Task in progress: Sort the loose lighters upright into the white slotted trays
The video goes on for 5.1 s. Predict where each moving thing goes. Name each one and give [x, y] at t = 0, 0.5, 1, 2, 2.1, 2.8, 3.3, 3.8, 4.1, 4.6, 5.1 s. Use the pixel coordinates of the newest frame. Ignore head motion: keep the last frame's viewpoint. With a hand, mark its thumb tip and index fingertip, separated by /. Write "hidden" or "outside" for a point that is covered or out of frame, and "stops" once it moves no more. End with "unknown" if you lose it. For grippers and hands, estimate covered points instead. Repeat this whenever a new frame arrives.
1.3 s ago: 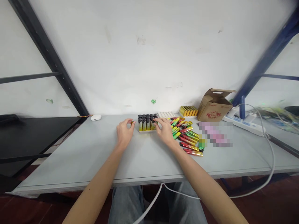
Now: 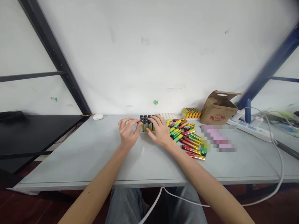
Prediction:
gold lighter with black top: [139, 124] [149, 128] [161, 120] [167, 123] [168, 123] [168, 124] [165, 125] [160, 121] [159, 125] [158, 126] hidden
left hand: [140, 123]/[140, 121] [150, 130]/[150, 124] [148, 131]/[147, 121] [142, 127]/[138, 119] [142, 126]/[138, 119] [140, 125]/[138, 119] [139, 125]/[138, 120] [138, 125]/[138, 121] [138, 125]/[139, 122] [138, 125]/[140, 122] [146, 131]/[143, 118]
right hand: [148, 129]/[147, 120] [150, 130]/[144, 128] [159, 120]/[162, 115] [168, 116]/[167, 124] [167, 118]/[168, 125] [169, 119]/[168, 126] [166, 118]/[162, 121] [159, 122]/[161, 120] [159, 123]/[160, 121] [160, 125]/[157, 122] [158, 127]/[157, 117]

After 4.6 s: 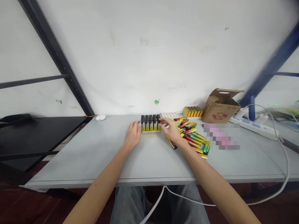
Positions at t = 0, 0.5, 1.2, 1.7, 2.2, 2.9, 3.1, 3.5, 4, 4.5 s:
white slotted tray filled with lighters: [151, 126] [151, 126] [150, 126] [151, 126] [151, 126] [151, 126] [151, 125] [151, 125] [150, 124] [147, 119]
left hand: [139, 124]/[141, 122] [148, 130]/[144, 118] [144, 131]/[147, 119] [145, 133]/[141, 118] [146, 133]/[140, 119] [147, 133]/[141, 119] [146, 132]/[142, 116] [146, 132]/[144, 117] [145, 130]/[143, 117] [142, 124]/[140, 112]
right hand: [161, 124]/[158, 121] [159, 126]/[158, 117] [157, 128]/[154, 118] [161, 125]/[161, 117] [155, 130]/[163, 118] [155, 132]/[161, 116] [157, 132]/[160, 116] [158, 131]/[160, 116] [158, 129]/[159, 116] [156, 123]/[155, 112]

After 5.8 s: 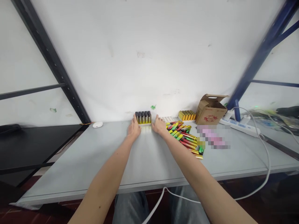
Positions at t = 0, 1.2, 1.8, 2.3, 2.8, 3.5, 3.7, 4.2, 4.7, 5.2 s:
white slotted tray: [167, 119] [155, 134] [149, 140] [150, 138] [154, 137] [153, 136] [153, 136] [155, 134] [157, 136] [156, 136]
gold lighter with black top: hidden hidden hidden hidden hidden [163, 135] [162, 135] [164, 133] [167, 126] [168, 128]
left hand: [139, 126]/[134, 114] [136, 132]/[136, 129] [151, 137]/[150, 133] [153, 143]/[153, 134] [152, 142]/[151, 133] [152, 142]/[151, 132] [152, 142]/[151, 133] [154, 140]/[152, 131] [156, 143]/[154, 131] [149, 132]/[150, 130]
right hand: [153, 124]/[157, 116] [141, 141]/[142, 137] [156, 135]/[153, 134] [156, 134]/[154, 135] [167, 128]/[165, 123] [166, 133]/[160, 133] [165, 133]/[159, 133] [166, 132]/[162, 132] [166, 122]/[165, 122] [169, 121]/[164, 123]

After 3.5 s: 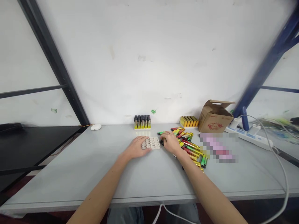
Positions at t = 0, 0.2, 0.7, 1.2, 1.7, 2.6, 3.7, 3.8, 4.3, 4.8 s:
gold lighter with black top: [162, 142] [162, 143] [164, 140] [167, 132] [168, 135] [169, 134] [165, 135] [162, 135] [147, 135] [145, 135]
left hand: [150, 149]/[150, 139] [150, 149]/[150, 139] [152, 147]/[151, 137] [154, 150]/[153, 137] [148, 138]/[149, 136] [150, 140]/[151, 139] [150, 139]/[151, 137] [152, 140]/[152, 137] [148, 137]/[149, 138] [144, 137]/[145, 136]
right hand: [165, 140]/[160, 140] [165, 140]/[159, 139] [166, 139]/[162, 138] [166, 128]/[165, 128] [169, 127]/[164, 129] [168, 129]/[169, 136] [165, 128]/[161, 129] [162, 129]/[160, 129] [156, 137]/[154, 135] [155, 144]/[155, 140]

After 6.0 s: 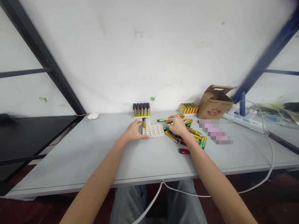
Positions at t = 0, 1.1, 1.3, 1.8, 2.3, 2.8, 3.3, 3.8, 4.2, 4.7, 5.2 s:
gold lighter with black top: [171, 137] [172, 137] [172, 137] [165, 123] [166, 118] [169, 114] [169, 115] [167, 119] [168, 120] stops
right hand: [170, 125]/[166, 125] [165, 136]/[167, 134] [166, 132]/[167, 134] [164, 115]/[162, 116] [167, 118]/[172, 115] [171, 112]/[172, 114] [169, 111]/[166, 113] [168, 114]/[165, 114] [168, 113]/[168, 121] stops

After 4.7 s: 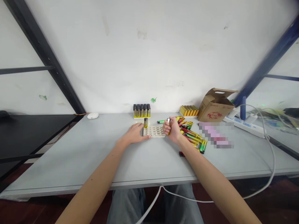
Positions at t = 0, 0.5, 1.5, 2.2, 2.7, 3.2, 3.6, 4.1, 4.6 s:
gold lighter with black top: [169, 123] [169, 124] [152, 123] stops
left hand: [151, 137]/[147, 130] [151, 137]/[146, 129] [148, 128]/[148, 118] [149, 129]/[151, 118] [150, 130]/[151, 119] [150, 132]/[146, 114] [153, 137]/[144, 116] stops
right hand: [168, 117]/[170, 125] [169, 117]/[169, 124] [152, 122]/[152, 119] [153, 127]/[149, 119] [153, 128]/[151, 122] [167, 122]/[162, 120] [168, 123]/[165, 124] [169, 122]/[168, 122] [178, 126]/[177, 122]

